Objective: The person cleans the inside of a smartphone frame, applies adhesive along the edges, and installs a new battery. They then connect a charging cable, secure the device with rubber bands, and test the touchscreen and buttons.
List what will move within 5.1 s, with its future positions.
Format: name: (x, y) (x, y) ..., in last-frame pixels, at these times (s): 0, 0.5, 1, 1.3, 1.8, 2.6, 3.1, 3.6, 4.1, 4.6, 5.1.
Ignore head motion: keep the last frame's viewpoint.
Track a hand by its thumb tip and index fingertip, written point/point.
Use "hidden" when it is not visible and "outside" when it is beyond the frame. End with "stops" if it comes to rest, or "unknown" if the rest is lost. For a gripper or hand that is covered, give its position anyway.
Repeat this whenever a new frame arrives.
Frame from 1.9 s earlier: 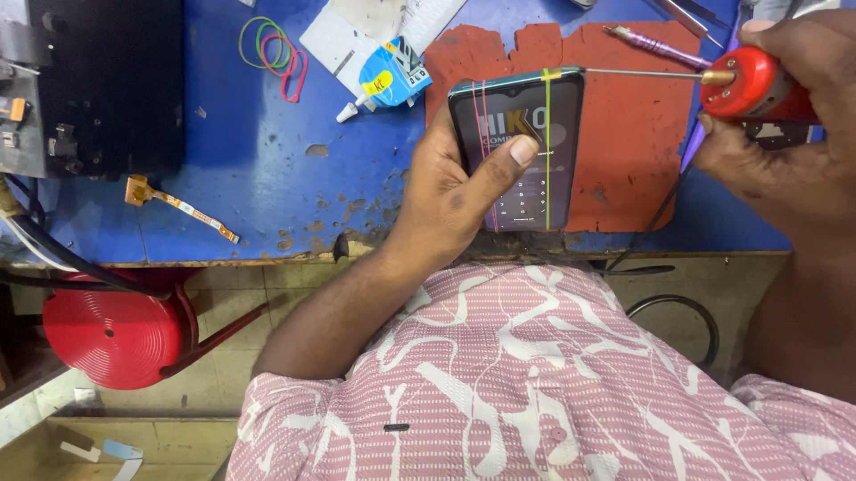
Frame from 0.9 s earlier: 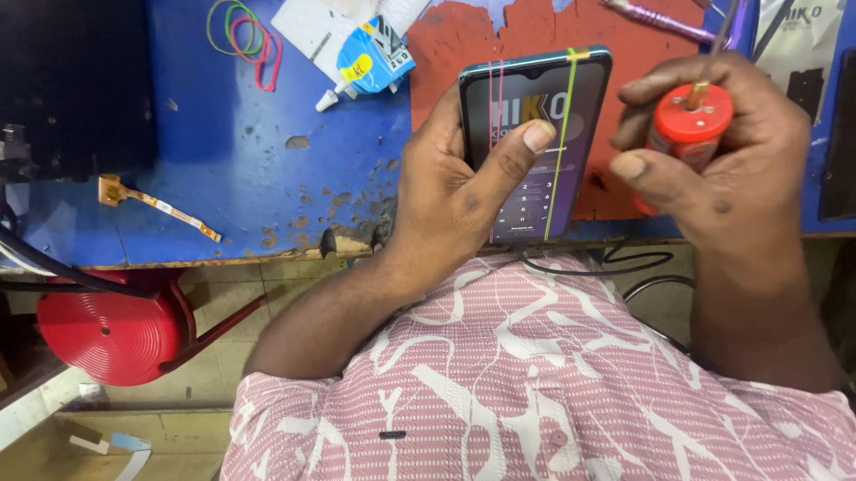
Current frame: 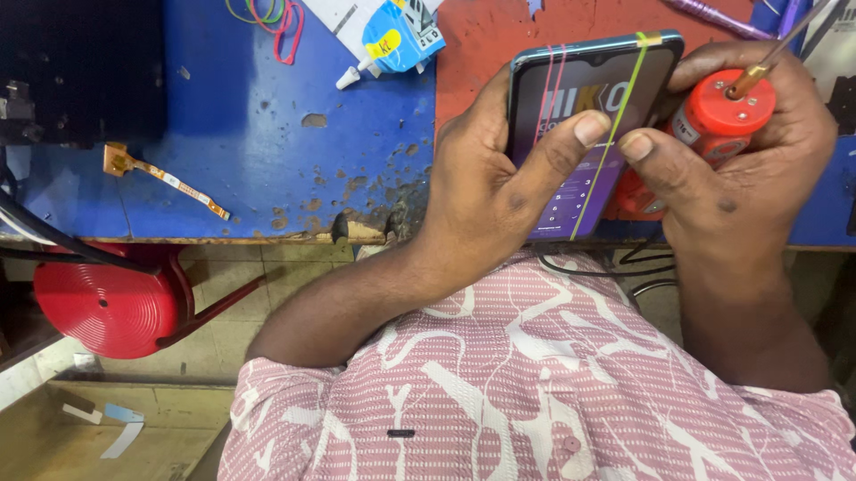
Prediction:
smartphone wrapped with rubber bands: (582, 134) (580, 129) (581, 135) (592, 138) (590, 141) (558, 115) (550, 99) (553, 104) (554, 106) (550, 98) (540, 83)
red rotary tool with metal rod: (712, 123) (729, 113) outside outside (855, 67) (758, 138) (776, 114) (758, 122) (756, 126) (745, 143) (720, 178)
black charging cable: (655, 263) (680, 264) (698, 263) (705, 264) (710, 267) (706, 272) (696, 255) (696, 254) (699, 257) (707, 261) (724, 269)
left hand: (592, 127)/(578, 99) (588, 117)/(578, 83) (588, 124)/(579, 92) (601, 129)/(589, 95) (598, 129)/(591, 99) (563, 80)/(566, 54) (563, 61)/(550, 33) (568, 67)/(555, 39) (568, 70)/(555, 40) (564, 58)/(556, 38) (534, 12)/(534, 24)
right hand: (629, 137)/(688, 95) (651, 131)/(707, 69) (798, 95)/(818, 63) (798, 90)/(809, 66) (779, 80)/(782, 62) (733, 139)/(746, 85) (751, 158)/(762, 101) (758, 155)/(767, 89) (731, 165)/(743, 89) (751, 153)/(749, 100) (706, 169)/(708, 128)

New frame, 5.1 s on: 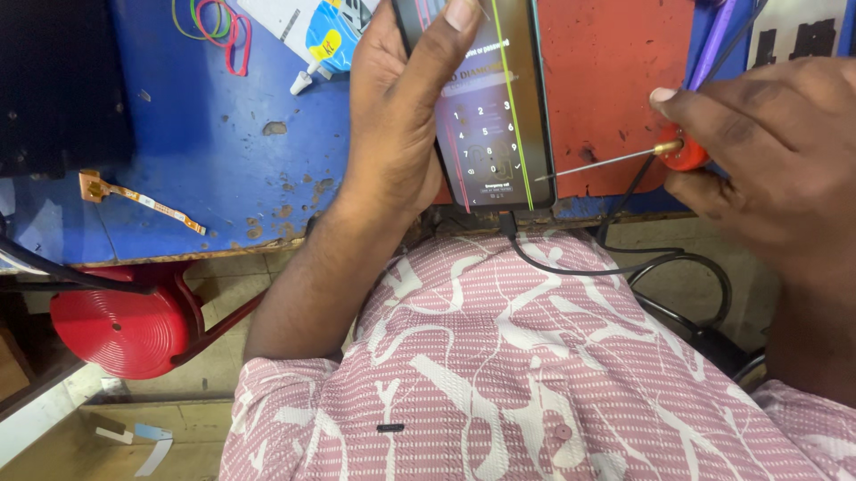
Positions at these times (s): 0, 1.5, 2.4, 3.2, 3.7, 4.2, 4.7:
smartphone wrapped with rubber bands: (479, 77) (484, 42) (479, 30) (510, 54) (529, 67) (548, 61) (547, 67)
red rotary tool with metal rod: (690, 151) (645, 184) (638, 193) (642, 184) (616, 191) (616, 199) (593, 219)
black charging cable: (677, 253) (733, 161) (747, 150) (757, 136) (767, 141) (781, 135) (781, 144)
left hand: (456, 8)/(465, 17) (442, 109)/(443, 35) (451, 109)/(441, 31) (526, 127)/(463, 36) (557, 136)/(476, 28) (569, 112)/(461, 7) (571, 125)/(468, 20)
right hand: (678, 141)/(669, 101) (599, 187)/(646, 132) (589, 196)/(632, 141) (595, 183)/(641, 129) (573, 194)/(613, 135) (571, 206)/(610, 142) (547, 230)/(583, 158)

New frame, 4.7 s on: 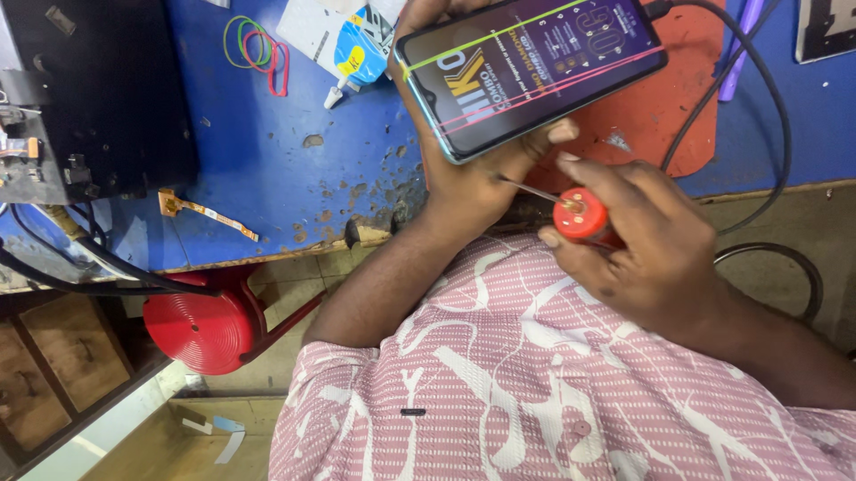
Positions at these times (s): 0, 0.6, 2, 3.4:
smartphone wrapped with rubber bands: (530, 69) (523, 70) (451, 58) (568, 62)
red rotary tool with metal rod: (587, 219) (728, 126) hidden outside
black charging cable: (786, 127) (663, 262) (695, 260) hidden
left hand: (562, 124)/(446, 34) (552, 145)/(468, 13) (362, 61)/(459, 1) (383, 82)/(388, 8)
right hand: (550, 230)/(577, 156) (688, 151)/(738, 73) (830, 48)/(846, 27) (566, 159)/(651, 7)

